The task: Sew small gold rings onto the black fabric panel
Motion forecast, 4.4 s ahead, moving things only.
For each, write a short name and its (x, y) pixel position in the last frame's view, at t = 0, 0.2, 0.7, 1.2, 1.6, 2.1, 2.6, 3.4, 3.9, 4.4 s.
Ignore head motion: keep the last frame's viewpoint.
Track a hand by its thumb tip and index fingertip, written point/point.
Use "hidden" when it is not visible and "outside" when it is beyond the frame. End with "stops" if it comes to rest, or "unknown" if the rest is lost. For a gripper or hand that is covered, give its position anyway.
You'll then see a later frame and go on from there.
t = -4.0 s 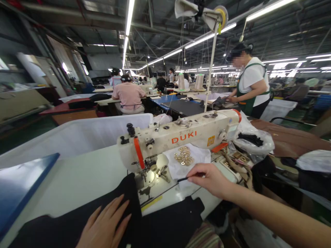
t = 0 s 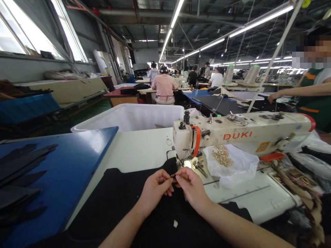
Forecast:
short black fabric strip: (173, 176) (173, 177) (174, 179) (174, 178) (174, 179) (172, 185) (172, 186) (175, 184) (175, 180) (176, 178)
small gold ring: (175, 176) (176, 175) (175, 176) (175, 177) (175, 180) (174, 183) (175, 184) (174, 185) (173, 180) (175, 179)
left hand: (175, 180)/(170, 182) (175, 179)/(172, 182) (176, 180)/(172, 184) (174, 178)/(170, 182) (171, 175)/(169, 179) (175, 192)/(172, 183) (176, 185)/(173, 184) (174, 187)/(172, 185) (176, 184)/(173, 178) (176, 182)/(174, 181)
right hand: (176, 176)/(177, 177) (177, 177)/(176, 177) (178, 180)/(174, 182) (174, 179)/(176, 178) (174, 181)/(176, 179) (175, 184)/(175, 183) (175, 184)/(176, 184) (177, 186)/(178, 187) (178, 181)/(179, 182) (179, 182)/(179, 177)

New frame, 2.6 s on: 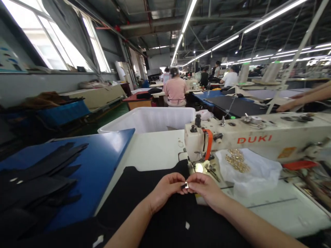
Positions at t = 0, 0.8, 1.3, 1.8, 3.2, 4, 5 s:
black fabric panel: (142, 198) (142, 198) (142, 198) (142, 198) (147, 199) (148, 212) (150, 208)
short black fabric strip: (184, 186) (187, 184) (187, 181) (188, 179) (188, 184) (186, 173) (189, 172)
left hand: (188, 186)/(185, 184) (186, 187)/(184, 186) (188, 185)/(185, 178) (187, 182)/(185, 181) (183, 177)/(185, 166) (186, 187)/(184, 171) (186, 175)/(187, 177)
right hand: (187, 184)/(188, 184) (189, 187)/(189, 188) (190, 182)/(191, 183) (191, 183)/(191, 179) (191, 186)/(190, 188) (188, 177)/(187, 178) (193, 174)/(190, 176)

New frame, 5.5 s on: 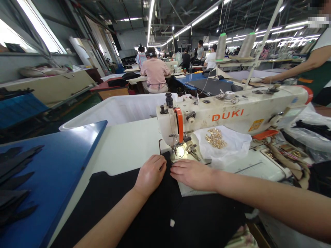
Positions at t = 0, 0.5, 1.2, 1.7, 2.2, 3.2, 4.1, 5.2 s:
black fabric panel: (123, 203) (123, 203) (127, 199) (128, 198) (128, 199) (130, 199) (130, 199) (129, 202)
left hand: (165, 161)/(167, 164) (166, 163)/(168, 165) (167, 169)/(169, 170) (168, 168)/(171, 169) (169, 168)/(171, 169) (169, 167)/(173, 166) stops
right hand: (176, 178)/(171, 175) (173, 184)/(168, 178) (177, 191)/(170, 185) (177, 191)/(170, 185) (177, 191)/(170, 184) (176, 184)/(173, 171) (176, 183)/(172, 170) (176, 181)/(173, 167)

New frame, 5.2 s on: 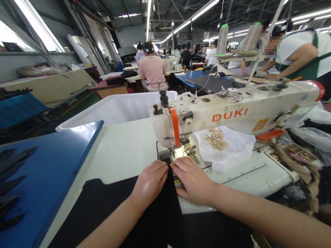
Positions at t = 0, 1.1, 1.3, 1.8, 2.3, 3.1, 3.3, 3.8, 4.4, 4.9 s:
black fabric panel: (122, 211) (120, 214) (120, 213) (129, 202) (133, 192) (134, 186) (135, 187) (134, 190) stops
short black fabric strip: (170, 166) (169, 168) (169, 169) (173, 163) (173, 160) stops
left hand: (167, 170)/(171, 171) (165, 176)/(171, 169) (165, 176)/(171, 169) (170, 169)/(174, 163) (171, 164)/(175, 158) (171, 161)/(175, 156) stops
right hand: (173, 187)/(171, 171) (174, 188)/(170, 173) (173, 187)/(169, 182) (178, 180)/(176, 178) (178, 173)/(177, 173) (178, 170)/(178, 170) (178, 170)/(178, 171) (178, 170)/(178, 170) (178, 170)/(178, 170) (178, 175)/(176, 170)

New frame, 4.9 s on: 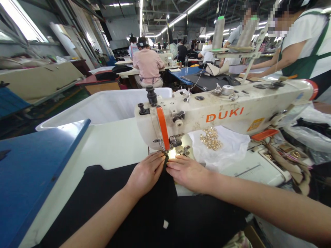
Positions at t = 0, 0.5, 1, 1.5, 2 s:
black fabric panel: (119, 200) (120, 195) (122, 190) (122, 188) (120, 191)

